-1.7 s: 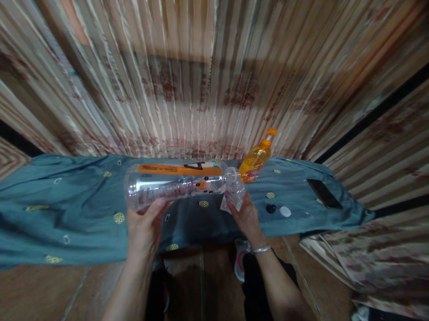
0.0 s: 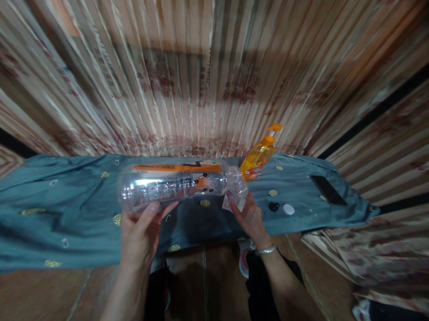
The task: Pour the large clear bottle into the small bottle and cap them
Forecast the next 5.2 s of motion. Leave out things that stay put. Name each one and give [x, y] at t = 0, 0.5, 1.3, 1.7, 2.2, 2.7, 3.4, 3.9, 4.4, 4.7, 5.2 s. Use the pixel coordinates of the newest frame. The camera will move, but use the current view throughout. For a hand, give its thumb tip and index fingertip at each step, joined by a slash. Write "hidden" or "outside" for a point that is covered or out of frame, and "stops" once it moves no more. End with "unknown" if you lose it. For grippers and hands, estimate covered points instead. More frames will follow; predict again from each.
left hand: [162, 199]/[151, 196] [163, 197]/[152, 190] [164, 195]/[154, 189] [164, 197]/[155, 196] [171, 198]/[159, 196] stops

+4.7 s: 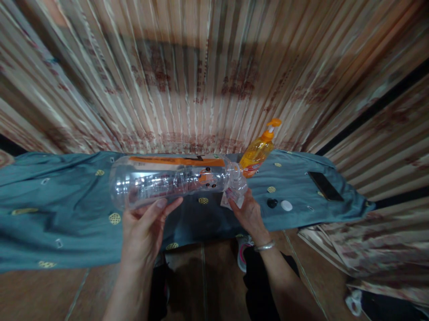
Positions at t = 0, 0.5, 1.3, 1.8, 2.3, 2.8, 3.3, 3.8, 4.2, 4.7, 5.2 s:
left hand: [166, 197]/[152, 194] [166, 197]/[151, 194] [167, 197]/[153, 196] [167, 197]/[152, 196] [167, 196]/[152, 196] [168, 197]/[153, 195] [167, 197]/[152, 196] [166, 197]/[150, 192] [168, 197]/[152, 196] [167, 197]/[149, 184] [168, 196]/[149, 184]

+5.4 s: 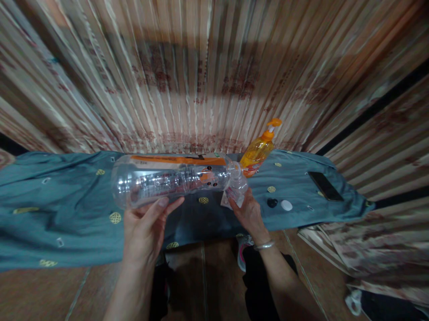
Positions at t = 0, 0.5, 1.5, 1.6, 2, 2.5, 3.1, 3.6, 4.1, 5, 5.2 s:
left hand: [168, 196]/[151, 189] [170, 196]/[150, 186] [169, 195]/[148, 180] [169, 196]/[148, 180] [170, 196]/[152, 193] [170, 196]/[152, 189] [170, 197]/[154, 193] stops

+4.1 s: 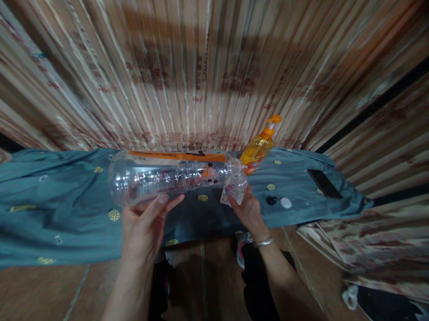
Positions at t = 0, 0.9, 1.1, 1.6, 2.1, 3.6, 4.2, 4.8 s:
large clear bottle with orange label: [168, 175] [168, 174] [168, 174] [168, 175] [168, 175] [189, 177] [185, 175] [181, 174]
left hand: [169, 194]/[152, 193] [170, 193]/[153, 190] [169, 193]/[153, 193] [169, 193]/[153, 190] [170, 193]/[151, 183] [183, 196]/[170, 193] [177, 194]/[164, 191] [174, 191]/[161, 188]

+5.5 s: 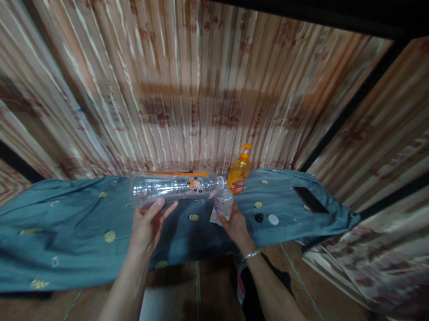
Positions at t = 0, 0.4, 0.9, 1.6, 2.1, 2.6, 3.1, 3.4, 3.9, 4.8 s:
left hand: [166, 200]/[159, 201] [166, 201]/[157, 201] [163, 201]/[153, 201] [166, 200]/[155, 198] [168, 201]/[155, 194] [169, 201]/[154, 190] [170, 200]/[157, 191] [170, 200]/[157, 191] [171, 200]/[156, 191] [171, 199]/[161, 206]

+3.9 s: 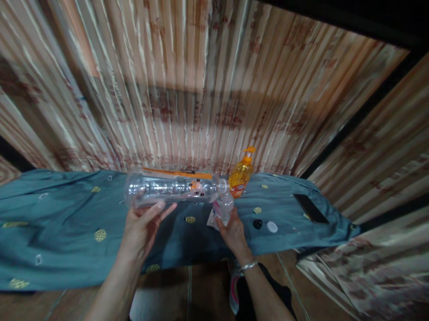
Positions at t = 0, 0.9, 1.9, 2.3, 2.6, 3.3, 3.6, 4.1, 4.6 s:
left hand: [168, 202]/[152, 191] [168, 201]/[156, 208] [168, 200]/[160, 201] stops

